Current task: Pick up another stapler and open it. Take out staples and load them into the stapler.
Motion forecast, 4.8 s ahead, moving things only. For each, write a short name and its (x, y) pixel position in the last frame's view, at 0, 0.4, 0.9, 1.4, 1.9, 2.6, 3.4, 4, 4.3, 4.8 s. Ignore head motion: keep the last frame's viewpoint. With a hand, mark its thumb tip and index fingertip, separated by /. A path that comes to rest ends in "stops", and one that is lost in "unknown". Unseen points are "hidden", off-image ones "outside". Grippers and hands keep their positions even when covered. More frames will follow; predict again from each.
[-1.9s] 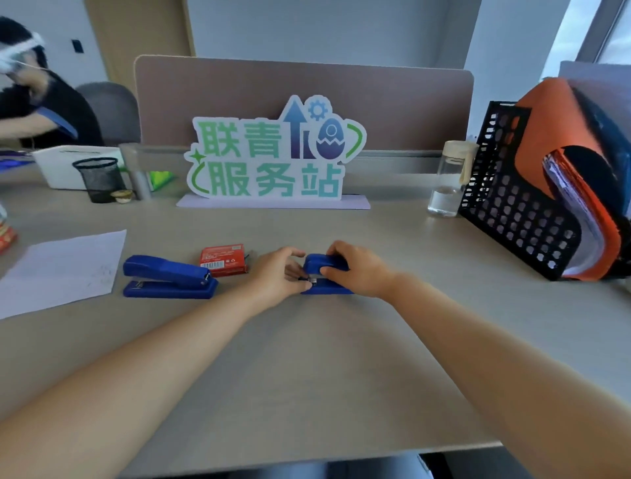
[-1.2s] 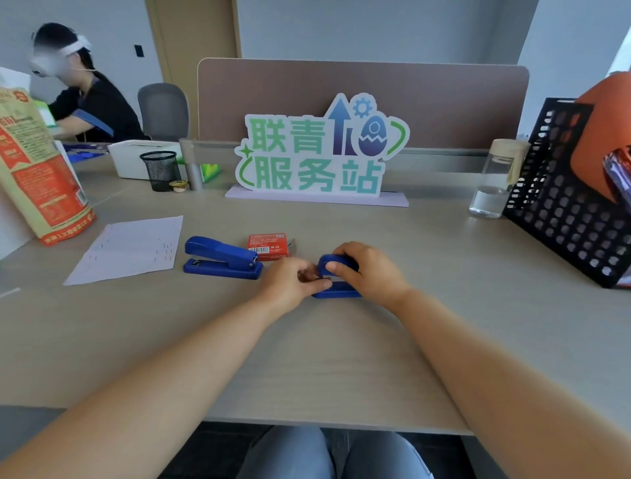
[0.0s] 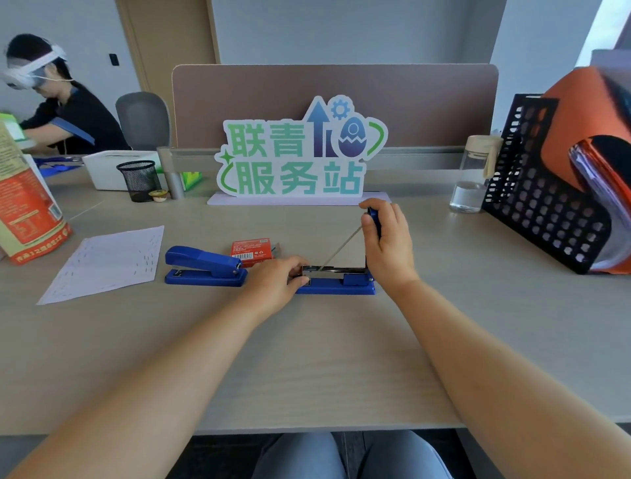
blue stapler: (337, 281) (324, 276) (320, 276) stops
red staple box: (252, 252) (252, 252) (252, 252) (252, 252) (258, 245) (270, 212) (273, 220) (274, 222) (273, 222) (267, 223)
strip of staples: hidden hidden hidden hidden hidden hidden hidden (290, 228) (292, 230) (314, 226)
left hand: (306, 276)/(307, 261) (293, 269)/(298, 255) (286, 266)/(293, 250) (275, 255)/(281, 228) (271, 267)/(268, 240) (295, 247)/(279, 198) (291, 254)/(285, 207) (292, 254)/(280, 206) (292, 252)/(279, 206) (284, 252)/(274, 205)
right hand: (368, 215)/(361, 203) (389, 231)/(394, 232) (368, 272)/(384, 263) (352, 242)/(352, 250) (302, 230)/(300, 235) (298, 224)/(293, 218) (288, 244)/(282, 232) (299, 225)/(294, 227) (300, 229)/(293, 225) (318, 224)/(307, 217)

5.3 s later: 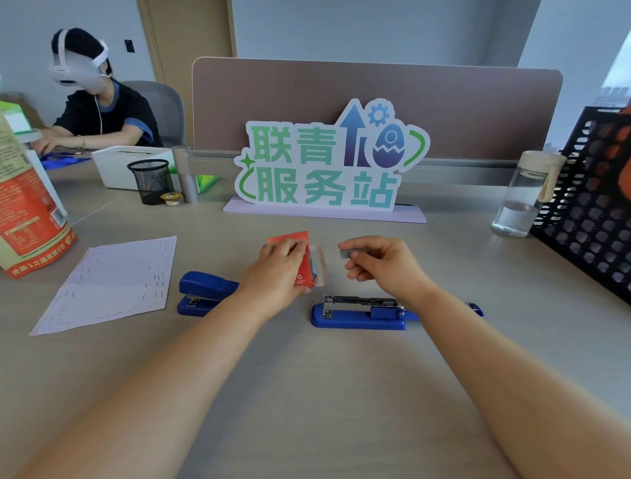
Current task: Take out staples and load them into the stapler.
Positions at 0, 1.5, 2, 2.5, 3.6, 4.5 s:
red staple box: (296, 259) (294, 275) stops
strip of staples: (347, 254) (339, 298) (341, 299) hidden hidden hidden
left hand: (310, 286)/(304, 234) (332, 314)/(328, 294) (331, 314)/(327, 296) (331, 314)/(323, 300) (330, 314)/(322, 308) (318, 326)/(321, 313)
right hand: (353, 255)/(337, 247) (347, 296)/(350, 293) (350, 292)/(346, 288) (363, 292)/(344, 258) (424, 318)/(443, 311) (332, 287)/(343, 282)

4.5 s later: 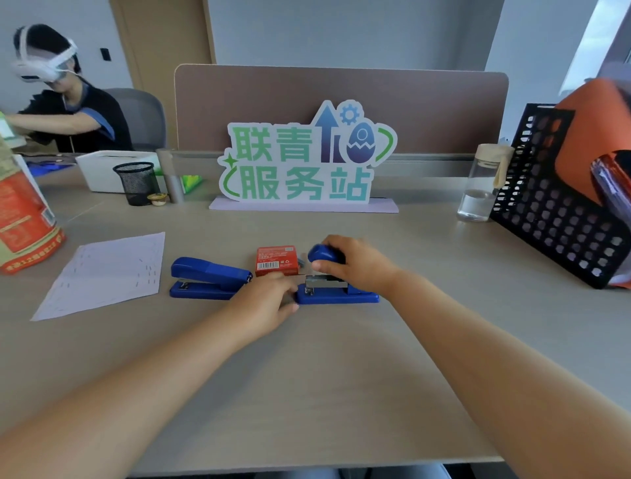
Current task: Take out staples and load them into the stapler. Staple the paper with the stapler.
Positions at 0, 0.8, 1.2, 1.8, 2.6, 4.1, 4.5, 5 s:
blue stapler: (337, 282) (227, 336) (170, 340) (117, 353) (98, 364) (106, 348) (96, 352) (102, 357)
white paper with staples: (107, 273) (96, 278) (61, 307) (43, 312) (35, 329) (69, 329) (66, 333) (62, 335)
left hand: (300, 299)/(302, 289) (128, 316)/(116, 292) (96, 342)/(96, 320) (64, 329)/(44, 350) (72, 374)/(100, 338) (93, 352)/(72, 316) (102, 369)/(52, 316) (98, 370)/(49, 316)
right hand: (310, 263)/(321, 260) (217, 285)/(240, 299) (196, 294)/(180, 263) (152, 296)/(148, 285) (119, 287)/(145, 283) (90, 303)/(103, 276) (87, 314)/(97, 276) (92, 315)/(98, 285)

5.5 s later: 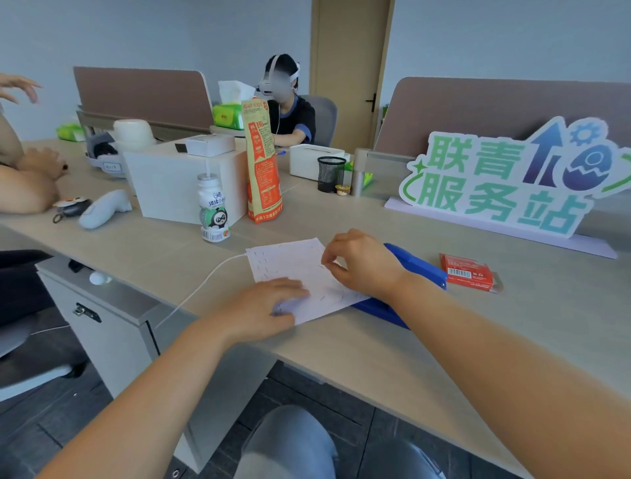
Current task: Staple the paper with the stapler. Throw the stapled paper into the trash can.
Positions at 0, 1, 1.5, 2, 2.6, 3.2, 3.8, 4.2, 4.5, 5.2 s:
white paper with staples: (302, 281) (277, 288) (350, 279) (473, 269) outside hidden hidden hidden hidden hidden
left hand: (300, 316)/(311, 289) (254, 285)/(268, 284) (357, 229)/(350, 234) (486, 211)/(465, 200) outside unknown
right hand: (328, 259)/(323, 260) (300, 277)/(291, 274) (369, 234)/(369, 239) (499, 230)/(510, 221) outside unknown

